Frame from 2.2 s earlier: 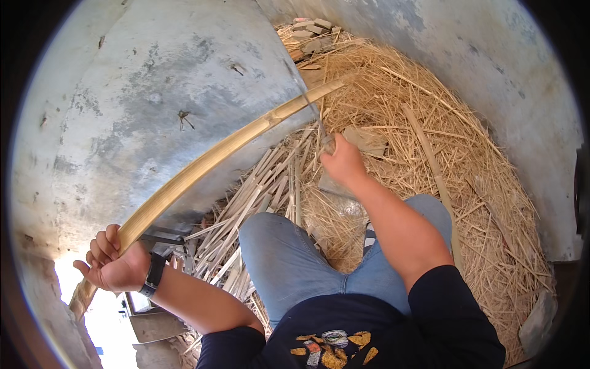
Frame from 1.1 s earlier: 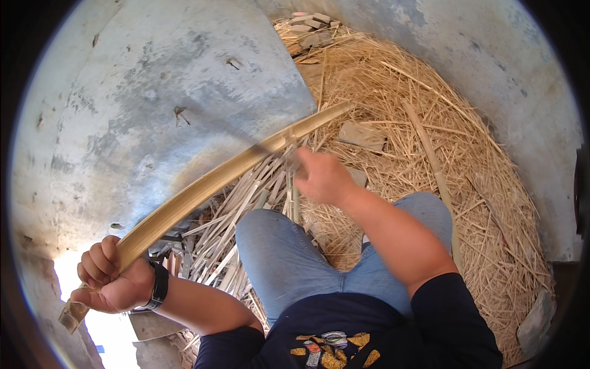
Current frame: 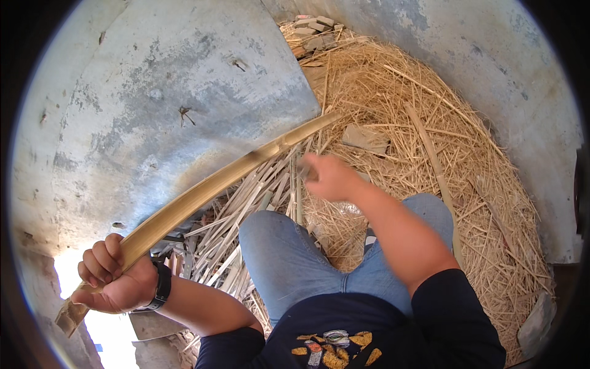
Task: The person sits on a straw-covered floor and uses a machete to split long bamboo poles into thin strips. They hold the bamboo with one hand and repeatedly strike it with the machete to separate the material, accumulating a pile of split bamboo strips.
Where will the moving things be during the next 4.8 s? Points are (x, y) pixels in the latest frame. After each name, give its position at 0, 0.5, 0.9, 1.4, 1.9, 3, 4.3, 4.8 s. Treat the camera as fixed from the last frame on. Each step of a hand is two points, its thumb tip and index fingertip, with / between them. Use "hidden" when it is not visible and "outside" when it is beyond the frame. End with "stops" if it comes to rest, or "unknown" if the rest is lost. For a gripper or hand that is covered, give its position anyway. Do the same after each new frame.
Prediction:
machete: (258, 155) (249, 141) (237, 150) (245, 151) (267, 139) (306, 103) (312, 103) (307, 101)
yellow split bamboo strip: (198, 195) (209, 177) (216, 178) (225, 173) (215, 172) (208, 192) (202, 198) (201, 192)
left hand: (76, 299)/(98, 283) (74, 276)/(101, 270) (79, 245)/(115, 250) (85, 243)/(119, 246) (76, 274)/(106, 270) (86, 325)/(99, 309) (94, 351)/(97, 325) (88, 342)/(99, 320)
right hand: (309, 183)/(303, 164) (310, 176)/(307, 162) (298, 190)/(298, 173) (305, 184)/(303, 173) (315, 170)/(316, 157) (334, 155)/(334, 138) (336, 158)/(334, 142) (329, 158)/(330, 146)

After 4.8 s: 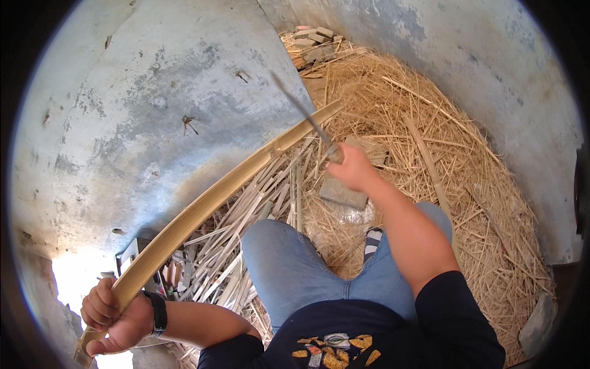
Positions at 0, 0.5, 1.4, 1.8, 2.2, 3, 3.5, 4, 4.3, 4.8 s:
machete: (306, 114) (300, 113) (327, 103) (246, 169) (233, 191) (315, 108) (301, 115) (275, 180) (283, 141) (278, 166)
yellow split bamboo strip: (205, 203) (202, 189) (210, 194) (210, 198) (210, 206) (210, 193) (209, 199) (218, 225) (209, 204) (211, 213)
left hand: (91, 346)/(102, 325) (84, 335)/(100, 324) (83, 334)/(98, 324) (81, 322)/(98, 314) (80, 310)/(100, 305) (81, 322)/(100, 314) (86, 332)/(100, 316) (104, 346)/(105, 311) (95, 344)/(100, 314) (97, 347)/(101, 317)
right hand: (327, 170)/(328, 158) (321, 170)/(322, 160) (336, 150)/(340, 140) (309, 190)/(308, 179) (300, 202)/(298, 190) (332, 159)/(334, 151) (323, 168)/(323, 154) (312, 196)/(308, 181) (317, 186)/(315, 171) (313, 192)/(309, 174)

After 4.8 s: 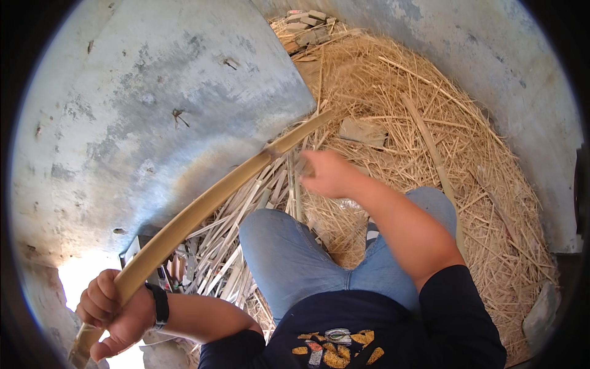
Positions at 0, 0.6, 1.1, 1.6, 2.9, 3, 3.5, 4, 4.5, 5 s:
machete: (272, 152) (274, 138) (298, 100) (292, 98) (282, 118) (303, 90) (267, 135) (324, 63) (333, 37) (345, 52)
yellow split bamboo strip: (201, 207) (199, 196) (199, 186) (202, 180) (206, 163) (199, 160) (199, 177) (135, 162) (207, 119) (171, 141)
left hand: (98, 353)/(100, 322) (89, 340)/(98, 320) (83, 334)/(98, 319) (80, 320)/(98, 313) (75, 273)/(99, 282) (73, 277)/(98, 285) (70, 275)/(98, 279) (129, 133)/(128, 152) (238, 91)/(212, 112) (179, 103)/(167, 118)
right hand: (310, 178)/(305, 159) (312, 167)/(311, 155) (321, 152)/(322, 139) (318, 156)/(318, 142) (313, 158)/(313, 147) (314, 152)/(317, 142) (304, 171)/(302, 157) (339, 124)/(342, 114) (355, 123)/(358, 114) (367, 119)/(371, 112)

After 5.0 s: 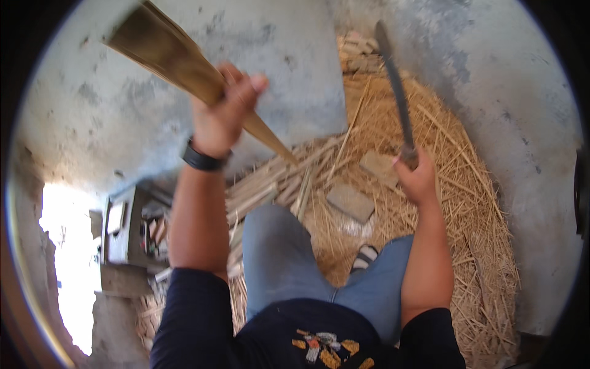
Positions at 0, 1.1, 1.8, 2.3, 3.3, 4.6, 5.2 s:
machete: (399, 95) (392, 141) (391, 132) (388, 138) (369, 136) (378, 129) (429, 144)
yellow split bamboo strip: (235, 111) (190, 333) hidden hidden hidden hidden hidden
pale split bamboo strip: hidden (223, 255) (223, 255) (229, 252) (220, 248) (272, 128) (304, 128)
left hand: (258, 81)/(239, 89) (203, 336)/(195, 342) (216, 266)/(221, 273) (210, 262)/(216, 269) (199, 259)/(199, 260) (229, 106)/(228, 102) (179, 3)/(216, 16)
right hand: (396, 159)/(401, 154) (388, 166)/(392, 167) (391, 160)/(397, 161) (386, 164)/(390, 165) (367, 166)/(372, 166) (366, 164)/(372, 164) (413, 165)/(416, 168)

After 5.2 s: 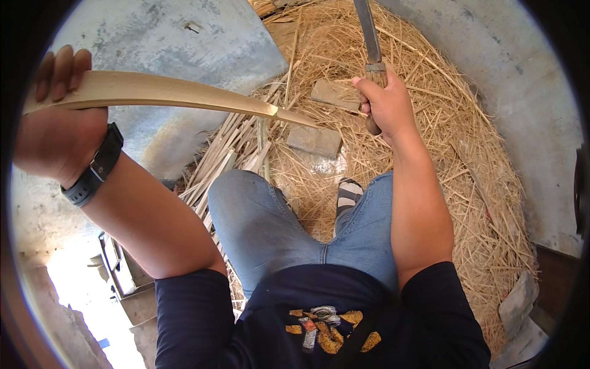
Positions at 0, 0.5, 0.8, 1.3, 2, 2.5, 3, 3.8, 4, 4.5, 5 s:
machete: (372, 51) (314, 53) (279, 103) (268, 76) (297, 73) (272, 75) (267, 80) (282, 116) (263, 98) (216, 120) (235, 124)
pale split bamboo strip: (189, 94) (172, 91) (173, 75) (162, 81) (185, 78) (181, 83) (178, 85) (171, 94) (176, 96) (171, 108) (173, 111)
right hand: (357, 80)/(364, 83) (308, 103)/(316, 102) (281, 151)/(289, 141) (278, 151)/(286, 134) (298, 138)/(307, 122) (279, 139)/(286, 123) (276, 138)/(283, 123) (295, 155)/(301, 145) (274, 150)/(280, 136) (249, 166)/(254, 151) (254, 161)/(260, 151)

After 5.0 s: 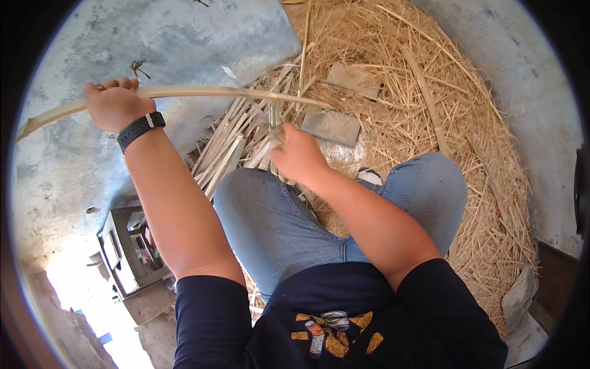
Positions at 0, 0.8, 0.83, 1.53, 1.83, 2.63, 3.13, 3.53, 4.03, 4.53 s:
machete: (254, 106) (306, 114) (311, 109) (313, 110) (289, 83) (300, 128) (301, 125) (212, 94) (223, 101) (222, 100)
pale split bamboo strip: (180, 90) (183, 87) (184, 87) (189, 94) (192, 102) (175, 96) (170, 93) (169, 92) (174, 98) (171, 101)
left hand: (90, 88)/(102, 91) (87, 85)/(102, 88) (87, 85)/(102, 88) (64, 109)/(78, 108) unknown
right hand: (276, 149)/(282, 137) (300, 144)/(304, 132) (306, 143)/(310, 132) (304, 142)/(313, 138) (277, 138)/(284, 133) (300, 160)/(305, 148) (298, 156)/(302, 147) (257, 152)/(258, 135) (261, 150)/(263, 136) (257, 154)/(257, 137)

